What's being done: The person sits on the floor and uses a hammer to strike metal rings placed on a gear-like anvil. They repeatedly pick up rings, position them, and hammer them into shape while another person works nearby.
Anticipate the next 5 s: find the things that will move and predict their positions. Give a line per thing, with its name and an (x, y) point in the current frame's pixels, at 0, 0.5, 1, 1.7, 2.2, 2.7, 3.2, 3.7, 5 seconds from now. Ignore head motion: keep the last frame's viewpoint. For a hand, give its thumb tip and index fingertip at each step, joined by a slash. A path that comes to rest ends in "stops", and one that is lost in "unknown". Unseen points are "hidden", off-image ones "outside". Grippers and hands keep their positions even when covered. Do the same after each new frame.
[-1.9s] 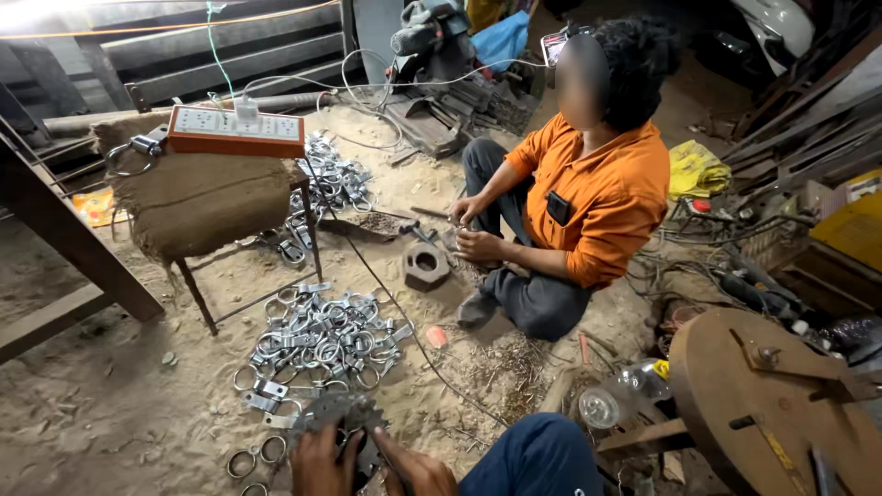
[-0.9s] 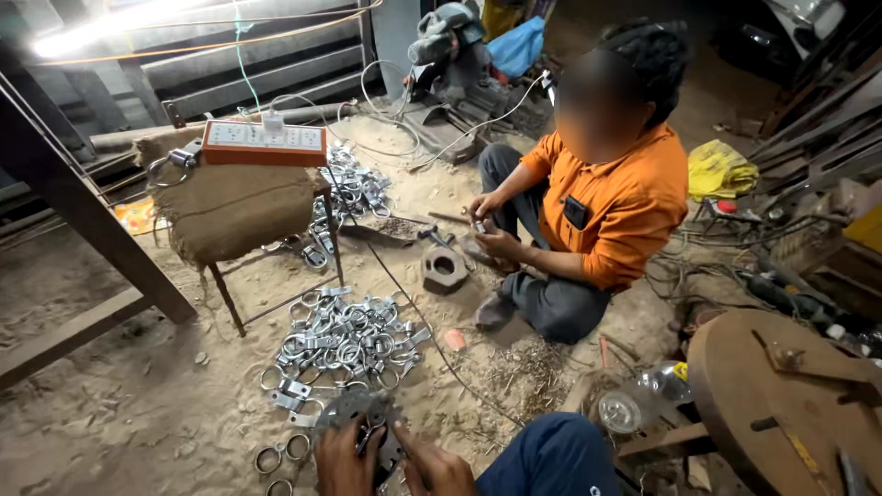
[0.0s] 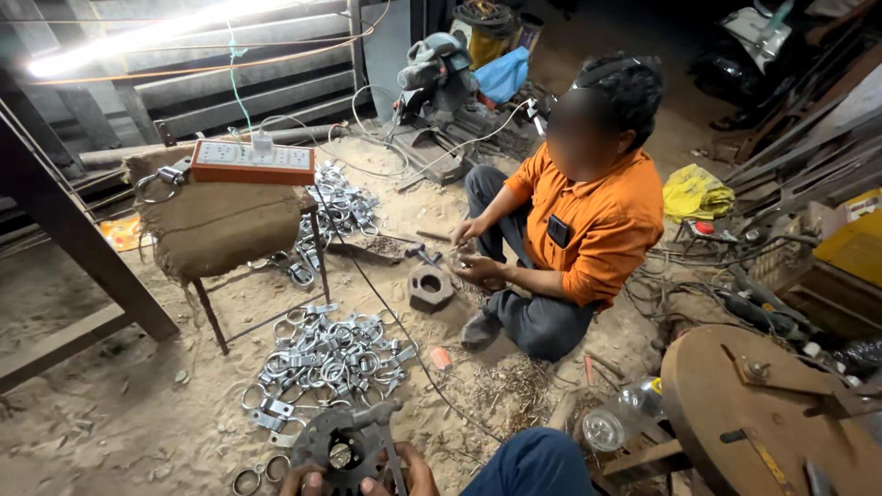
metal hammer: (390, 455) (385, 462) (397, 455) (395, 456) (392, 459) (403, 462) (390, 455) (388, 459) (401, 438)
silver metal ring clamp: (311, 486) (341, 493) (363, 483) (367, 482) (335, 485) (347, 446) (353, 428) (353, 426) hidden
left hand: (329, 441)/(328, 434) (331, 456)/(349, 457) (358, 490)/(362, 468) outside/(361, 473) (339, 489)/(335, 469) (344, 446)/(336, 452) (344, 449)/(341, 431) (344, 448)/(343, 431) (339, 438)/(335, 427)
right hand: (367, 477)/(383, 455) (369, 487)/(380, 460) (378, 483)/(389, 447) (372, 491)/(383, 445) (384, 476)/(387, 450) (390, 463)/(395, 442) (387, 469)/(389, 443) (388, 474)/(379, 425) (392, 448)/(402, 402)

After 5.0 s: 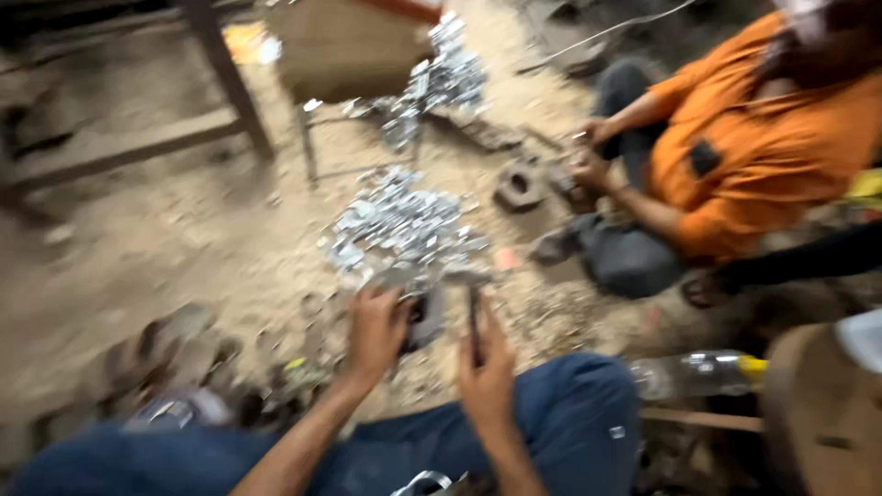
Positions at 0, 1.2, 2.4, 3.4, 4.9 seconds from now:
metal hammer: (474, 324) (437, 333) (478, 316) (457, 307) (454, 319)
silver metal ring clamp: hidden (370, 318) (426, 290) (415, 286) (412, 294)
left hand: (411, 302)/(409, 291) (379, 313)/(387, 305) (422, 298)/(416, 288) (411, 299)/(407, 288) (402, 306)/(401, 298)
right hand: (464, 330)/(485, 292) (434, 353)/(450, 303) (471, 335)/(480, 310) (451, 323)/(455, 300) (444, 329)/(455, 295)

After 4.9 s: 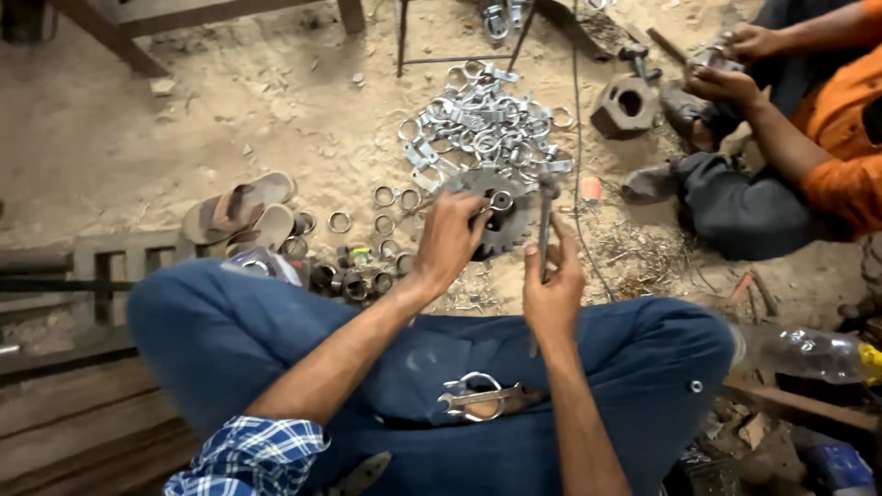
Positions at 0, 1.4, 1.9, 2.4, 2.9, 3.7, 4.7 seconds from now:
metal hammer: (543, 237) (534, 251) (524, 252) (520, 264) (510, 260) (505, 244) (503, 248)
silver metal ring clamp: (500, 203) (479, 208) (424, 214) hidden hidden (480, 264) (486, 267)
left hand: (487, 213)/(487, 205) (478, 218)/(472, 180) (428, 212)/(430, 212) (422, 212)/(434, 219) (431, 218)/(434, 217) (477, 253)/(483, 254) (485, 259)/(487, 257)
right hand: (530, 246)/(549, 212) (518, 273)/(531, 233) (508, 274)/(531, 227) (505, 280)/(540, 232) (501, 283)/(531, 230) (492, 271)/(491, 246) (506, 265)/(504, 268)

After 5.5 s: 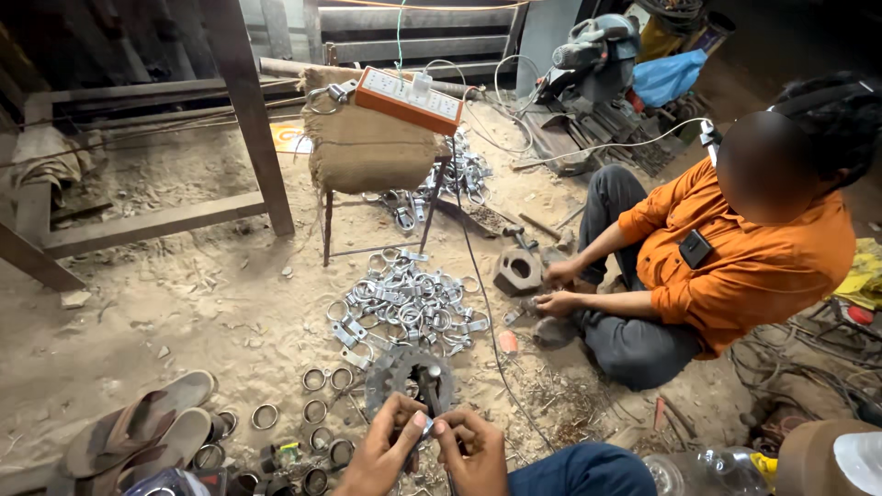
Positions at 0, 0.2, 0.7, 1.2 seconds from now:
silver metal ring clamp: (425, 427) (426, 428) (414, 410) (356, 424)
left hand: (418, 417)/(422, 416) (419, 419)/(422, 417) (406, 411)/(417, 408) (339, 375)/(354, 386)
right hand: (438, 426)/(437, 427) (439, 425)/(440, 428) (457, 427)/(450, 442) (503, 404)/(537, 371)

